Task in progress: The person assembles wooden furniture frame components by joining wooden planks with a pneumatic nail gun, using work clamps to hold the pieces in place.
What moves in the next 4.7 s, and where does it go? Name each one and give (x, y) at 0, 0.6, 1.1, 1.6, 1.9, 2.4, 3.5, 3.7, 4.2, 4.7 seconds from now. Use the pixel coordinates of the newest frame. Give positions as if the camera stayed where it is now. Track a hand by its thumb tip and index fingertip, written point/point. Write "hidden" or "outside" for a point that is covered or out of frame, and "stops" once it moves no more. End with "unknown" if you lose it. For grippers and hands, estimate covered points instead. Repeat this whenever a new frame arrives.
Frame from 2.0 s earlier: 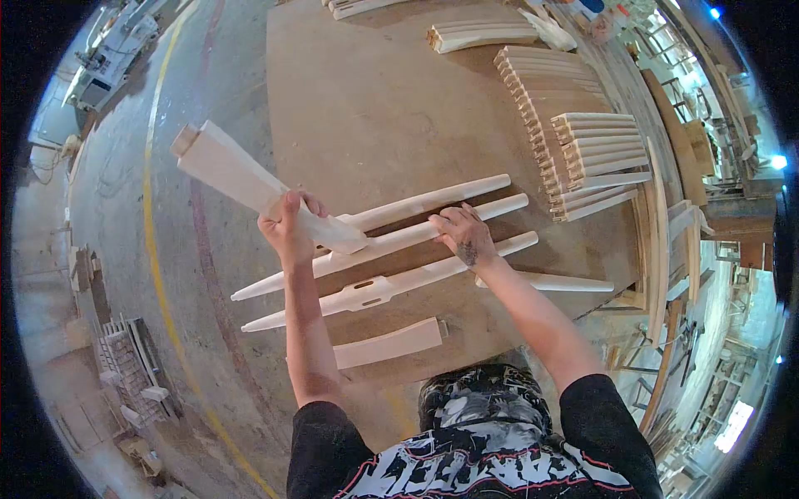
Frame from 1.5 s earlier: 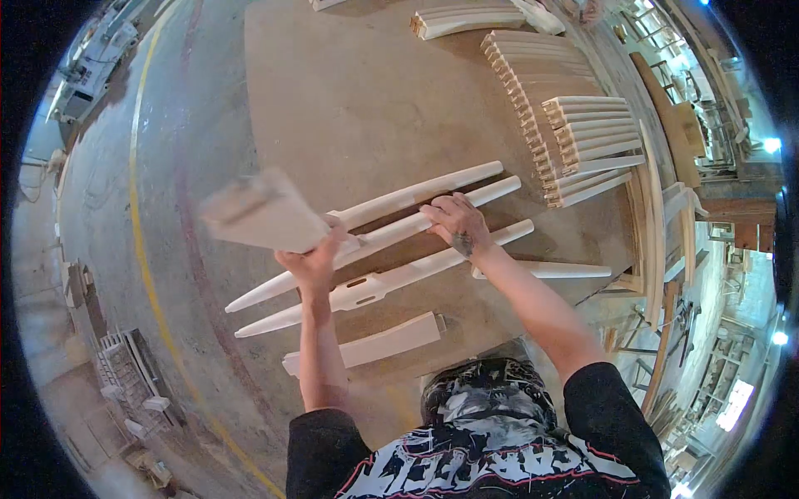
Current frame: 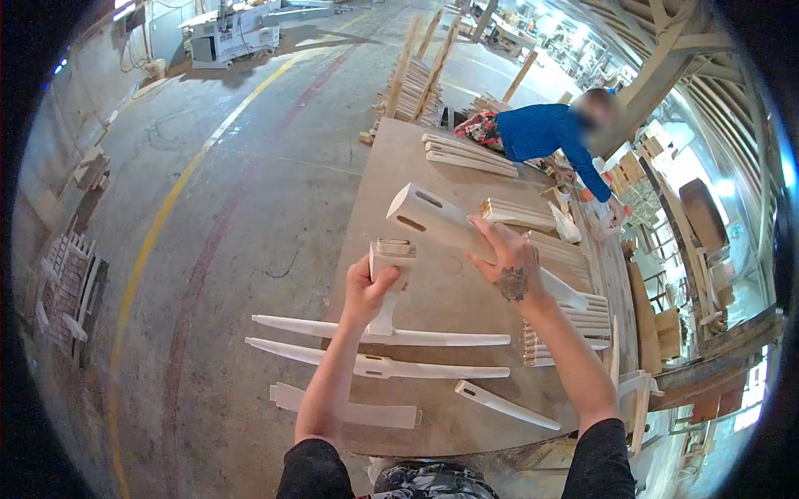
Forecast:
wide curved pale wooden rail: (387, 289) (381, 289) (379, 290) (377, 288) (377, 283) (392, 282) (414, 321) (411, 320) (408, 262) (607, 425)
long tapered wooden chair leg: (381, 337) (381, 337) (381, 337) (381, 337) (381, 337) (381, 337) (381, 337) (381, 337) (424, 322) (542, 457)
short slotted wooden chair leg: (487, 245) (498, 240) (486, 246) (496, 232) (502, 230) (523, 221) (543, 271) (545, 275) (590, 151) (683, 399)
left hand: (397, 269)/(400, 262) (398, 262)/(402, 258) (400, 261)/(402, 256) (400, 255)/(403, 252) (382, 177)/(382, 170) (440, 243)/(419, 213) (447, 291)/(433, 254) (445, 293)/(429, 261) (514, 196)/(499, 143) (684, 415)/(704, 397)
right hand: (473, 252)/(470, 217) (499, 246)/(459, 218) (470, 269)/(461, 219) (491, 247)/(454, 213) (495, 235)/(453, 208) (436, 278)/(457, 253) (460, 330)/(468, 317) (425, 349)/(429, 330) (453, 340)/(462, 322) (544, 472)/(559, 461)

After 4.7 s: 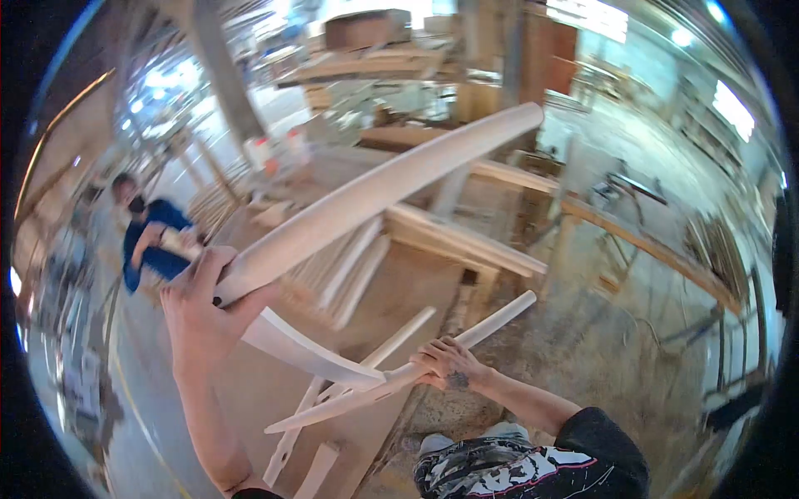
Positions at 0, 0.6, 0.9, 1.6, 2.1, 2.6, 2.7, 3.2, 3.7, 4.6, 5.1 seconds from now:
wide curved pale wooden rail: (306, 353) (664, 226) (679, 210) (679, 189) (654, 200) (648, 201) (648, 200) (642, 197) (638, 200) stops
long tapered wooden chair leg: (393, 380) (648, 289) (671, 266) (682, 223) (663, 229) (656, 222) (656, 221) (652, 222) (648, 227) (650, 235) (650, 235)
short slotted wooden chair leg: (381, 187) (702, 200) (712, 202) (698, 182) (669, 193) (659, 192) (658, 190) (654, 193) (650, 195) stops
left hand: (265, 289)/(233, 260) (695, 185)/(697, 160) (697, 179)/(697, 161) (684, 169)/(681, 161) (654, 188)/(650, 182) (647, 190)/(645, 183) (646, 194)/(644, 185) (642, 205)/(637, 192) (639, 206)/(634, 195) (639, 183)/(636, 183) (636, 169)/(631, 172)
right hand: (422, 379)/(416, 360) (655, 312)/(660, 296) (675, 288)/(679, 277) (687, 236)/(688, 231) (671, 232)/(670, 232) (662, 228)/(661, 225) (666, 225)/(666, 221) (674, 235)/(677, 238) (676, 237)/(679, 238) (699, 235)/(703, 232) (695, 234)/(699, 232)

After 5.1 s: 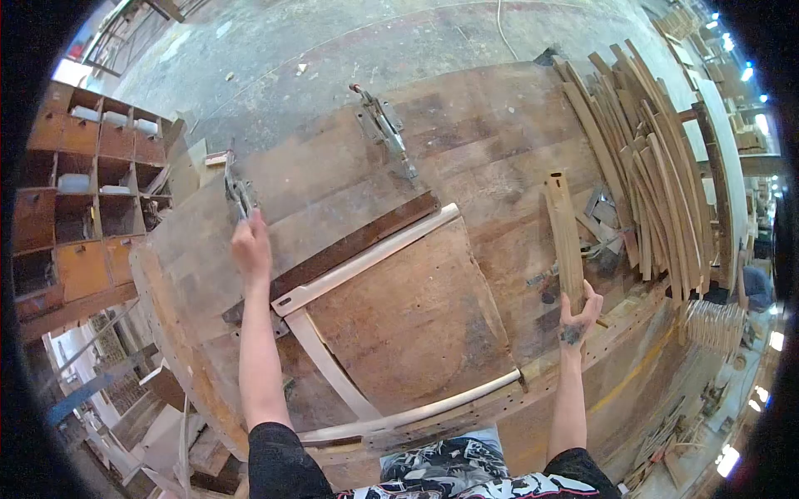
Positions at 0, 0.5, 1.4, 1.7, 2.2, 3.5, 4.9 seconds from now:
yellow pneumatic nail gun: (271, 397) (271, 397) (271, 397) (271, 397) (271, 397) (271, 397) (256, 380)
tan plank with slotted ends: (568, 249) (492, 270) (500, 287) stops
metal toggle clamp: (237, 193) (239, 211) (248, 209) (245, 210) (247, 217) stops
metal toggle clamp: (554, 269) (554, 269) (572, 256) (569, 260) (576, 269) (569, 261) (566, 263)
left hand: (257, 212)/(257, 226) (231, 162)/(215, 163) (213, 179)/(226, 181) (218, 200)/(211, 192) (222, 209)/(219, 210) (397, 218)/(372, 194) (261, 403)/(243, 384)
right hand: (566, 297)/(586, 282) (504, 324)/(523, 305) (646, 231)/(631, 245) (594, 249)/(587, 276) (594, 255)/(595, 279) (601, 250)/(599, 276) (402, 345)/(398, 323)

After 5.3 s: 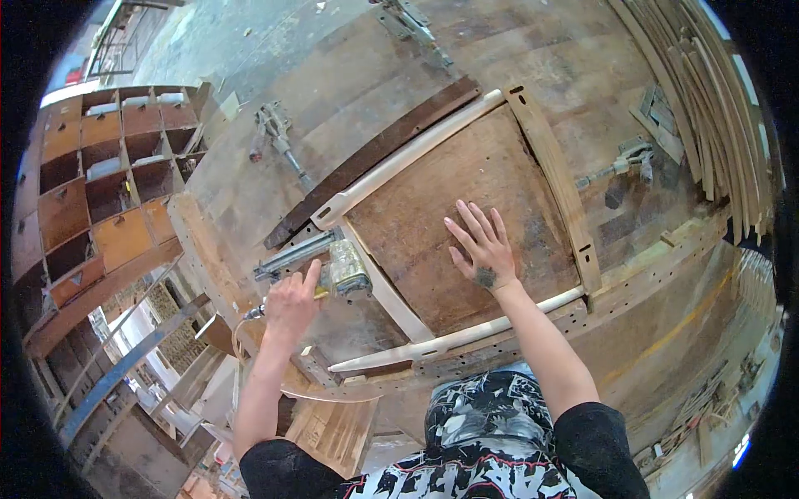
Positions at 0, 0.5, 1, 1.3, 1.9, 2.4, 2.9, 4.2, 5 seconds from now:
yellow pneumatic nail gun: (322, 271) (323, 265) (332, 297) (383, 345) (400, 351) (377, 348) (331, 336) (341, 325) (344, 324)
tan plank with slotted ends: (559, 185) (559, 185) (559, 185) (559, 185) (559, 185) (559, 185) (559, 185) (629, 148) (635, 166)
left hand: (319, 300)/(316, 262) (319, 293)/(311, 259) (330, 321)/(321, 293) (390, 360)/(374, 356) (399, 365)/(385, 355) (378, 363)/(362, 354) (346, 349)/(329, 349) (358, 336)/(334, 343) (356, 335)/(334, 344)

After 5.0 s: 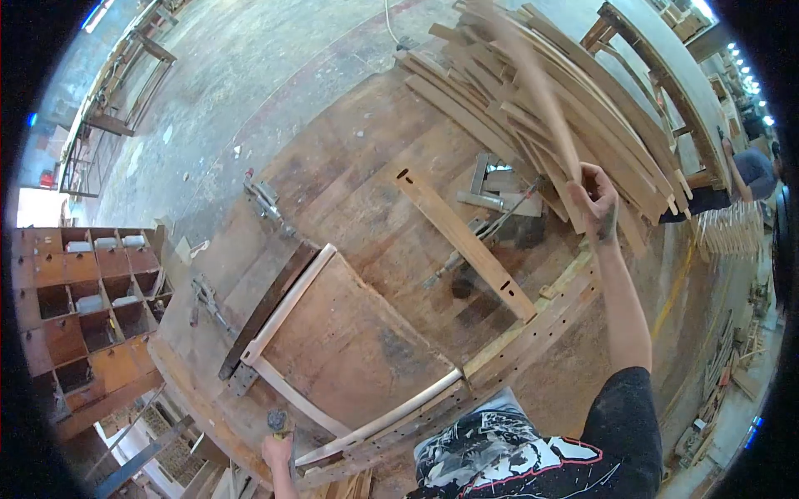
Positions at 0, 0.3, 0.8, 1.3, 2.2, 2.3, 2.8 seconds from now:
yellow pneumatic nail gun: (280, 428) (281, 432) (281, 439) (275, 440) (494, 338) stops
thin wooden slat: (552, 115) (476, 253) (357, 290) (381, 293) stops
left hand: (289, 435)/(277, 442) (291, 439)/(280, 447) (291, 446)/(282, 450) (290, 445)/(280, 447) (509, 336)/(482, 347) stops
right hand: (571, 186)/(576, 164) (469, 262)/(468, 229) (384, 326)/(388, 307) (417, 330)/(418, 319) (412, 347)/(411, 343) (411, 349)/(409, 349) (415, 354)/(407, 351)

